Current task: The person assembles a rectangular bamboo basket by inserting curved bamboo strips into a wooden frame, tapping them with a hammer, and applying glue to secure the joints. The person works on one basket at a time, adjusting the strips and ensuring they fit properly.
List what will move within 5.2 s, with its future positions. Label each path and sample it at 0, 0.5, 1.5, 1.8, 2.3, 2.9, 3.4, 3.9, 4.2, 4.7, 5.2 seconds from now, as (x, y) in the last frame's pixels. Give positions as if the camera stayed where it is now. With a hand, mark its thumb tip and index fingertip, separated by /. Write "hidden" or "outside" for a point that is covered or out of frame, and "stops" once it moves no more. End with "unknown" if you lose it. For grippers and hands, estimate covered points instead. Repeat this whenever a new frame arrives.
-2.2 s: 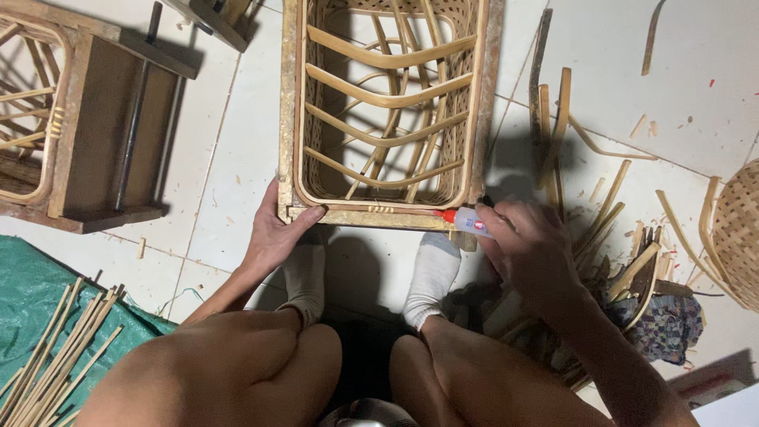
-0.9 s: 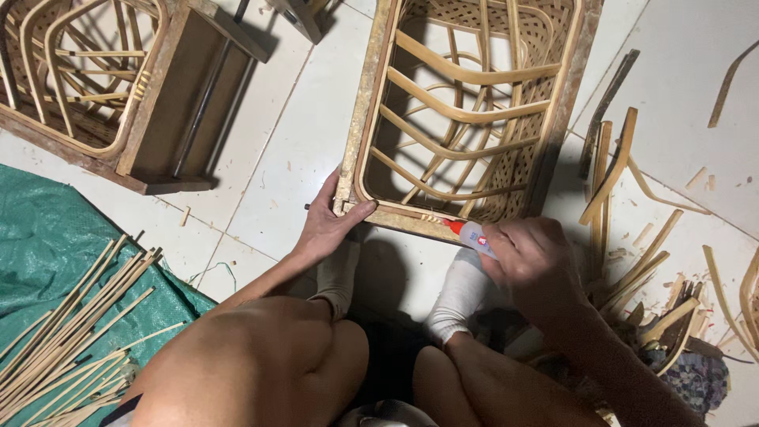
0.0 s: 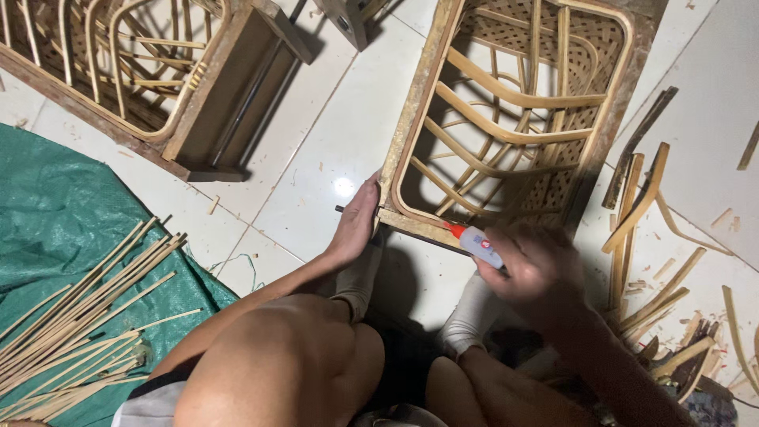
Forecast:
small glue bottle with red nozzle: (478, 244) (463, 241) (422, 140) (424, 133) (442, 97) (453, 49) (454, 38) (468, 1) outside outside outside
right hand: (482, 261)/(489, 234) (469, 259)/(478, 235) (447, 133)/(426, 119) (442, 119)/(425, 109) (466, 76)/(448, 72) (484, 41)/(459, 19) (476, 15)/(460, 2) outside outside outside outside

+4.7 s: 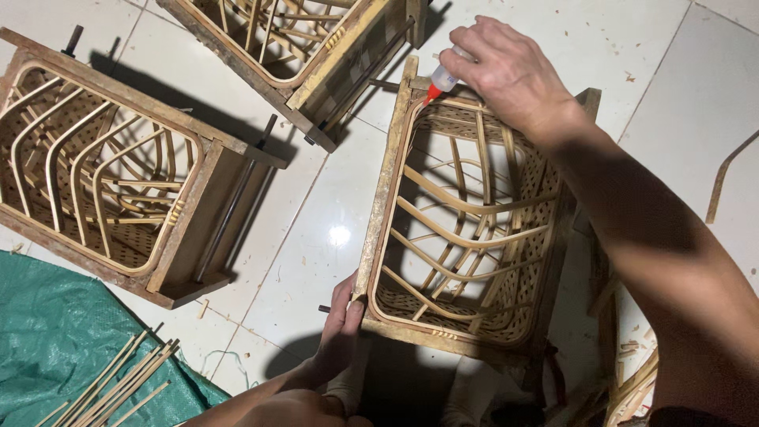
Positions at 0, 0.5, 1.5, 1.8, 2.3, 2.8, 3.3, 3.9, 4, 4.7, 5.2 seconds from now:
small glue bottle with red nozzle: (444, 79) (441, 73) (492, 109) (503, 117) (536, 124) (545, 129) (576, 129) (592, 132) (597, 134) (570, 208) (572, 203)
left hand: (357, 305)/(360, 272) (361, 305)/(362, 268) (376, 320)/(362, 265) (378, 319)/(364, 263) (375, 316)/(358, 267) (372, 317)/(355, 268) (372, 315)/(355, 269) (373, 313)/(356, 270) (373, 312)/(356, 270) (365, 309)/(356, 273) (364, 307)/(352, 272)
right hand: (471, 62)/(447, 51) (466, 57)/(449, 47) (517, 120)/(512, 102) (529, 121)/(522, 107) (554, 139)/(553, 118) (568, 145)/(564, 121) (593, 135)/(594, 123) (607, 140)/(611, 125) (613, 139)/(616, 128) (582, 213)/(560, 216) (581, 205)/(565, 212)

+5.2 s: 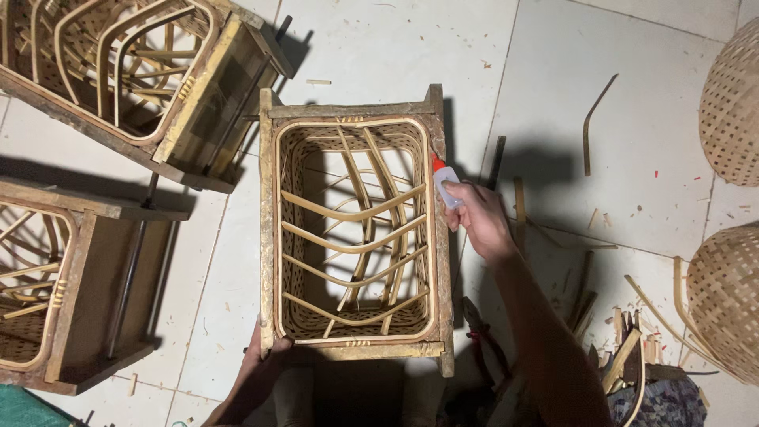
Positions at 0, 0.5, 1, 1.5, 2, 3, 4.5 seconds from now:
small glue bottle with red nozzle: (447, 185) (464, 152) (459, 148) (460, 213) (447, 196) (444, 186) (446, 253)
right hand: (453, 185)/(446, 195) (462, 166)/(474, 149) (459, 160)/(470, 153) (465, 216)/(458, 220) (449, 199)/(445, 209) (447, 187)/(442, 202) (453, 256)/(440, 267)

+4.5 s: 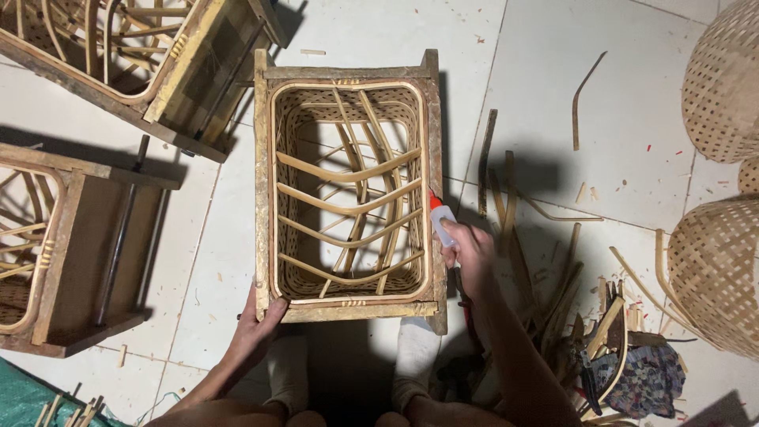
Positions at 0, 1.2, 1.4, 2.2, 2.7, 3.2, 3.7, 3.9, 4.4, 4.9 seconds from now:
small glue bottle with red nozzle: (444, 223) (443, 286) (445, 307) (463, 322) (466, 292) (466, 287) (441, 315) (436, 315) (412, 313) (391, 313)
left hand: (283, 304)/(265, 272) (278, 296)/(256, 265) (276, 295)/(262, 266) (288, 311)/(260, 266) (299, 320)/(256, 264) (298, 319)/(256, 268) (295, 302)/(269, 266) (292, 304)/(271, 267) (286, 296)/(266, 257) (287, 298)/(265, 257)
right hand: (450, 224)/(438, 237) (448, 291)/(439, 298) (449, 311)/(441, 318) (457, 337)/(467, 317) (484, 306)/(474, 280) (493, 302)/(475, 277) (454, 334)/(452, 305) (455, 335)/(448, 306) (428, 331)/(424, 304) (405, 333)/(399, 303)

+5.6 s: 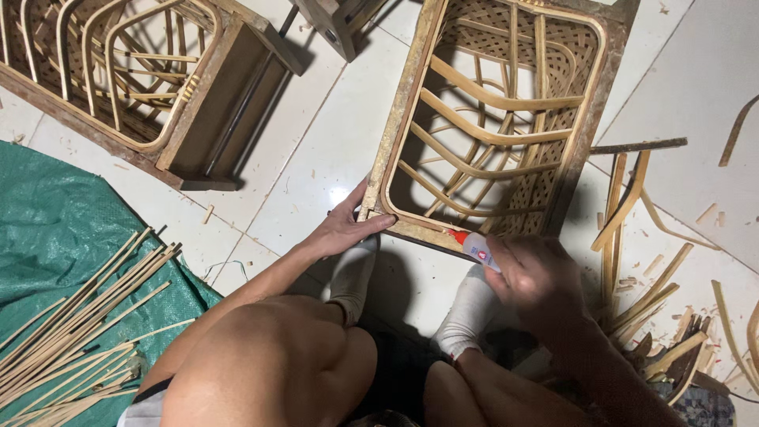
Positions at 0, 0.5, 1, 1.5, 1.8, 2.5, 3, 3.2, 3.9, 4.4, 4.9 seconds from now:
small glue bottle with red nozzle: (478, 248) (460, 243) (453, 239) (428, 157) (410, 150) (430, 106) (419, 115) (428, 88) (443, 59) (473, 4) outside
left hand: (390, 221)/(373, 173) (390, 225)/(375, 172) (385, 219)/(375, 173) (378, 210)/(375, 179) (378, 209)/(374, 179) (378, 211)/(375, 186) (377, 209)/(378, 186) (377, 212)/(376, 186) (377, 220)/(376, 189) (377, 225)/(376, 194) (377, 229)/(378, 200)
right hand: (488, 270)/(492, 239) (471, 266)/(475, 233) (459, 255)/(465, 225) (455, 156)/(434, 135) (435, 141)/(412, 128) (444, 107)/(435, 86) (440, 102)/(425, 90) (443, 74)/(430, 60) (470, 43)/(446, 31) outside outside

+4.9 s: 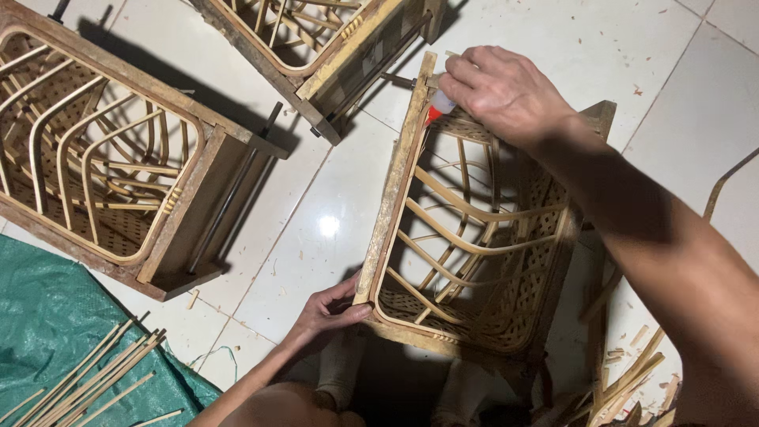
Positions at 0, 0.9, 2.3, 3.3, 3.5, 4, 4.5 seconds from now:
small glue bottle with red nozzle: (442, 102) (496, 110) (540, 128) (605, 206) (571, 226) (565, 224) (560, 255)
left hand: (362, 315)/(362, 278) (360, 301)/(360, 269) (353, 301)/(350, 269) (346, 297)/(346, 270) (344, 263)/(342, 241) (366, 228)/(359, 208) (371, 225)/(369, 207)
right hand: (474, 91)/(448, 69) (511, 121)/(513, 101) (557, 143)/(561, 125) (597, 219)/(580, 222) (580, 232)/(560, 227) (575, 228)/(553, 230) (569, 257)/(547, 260)

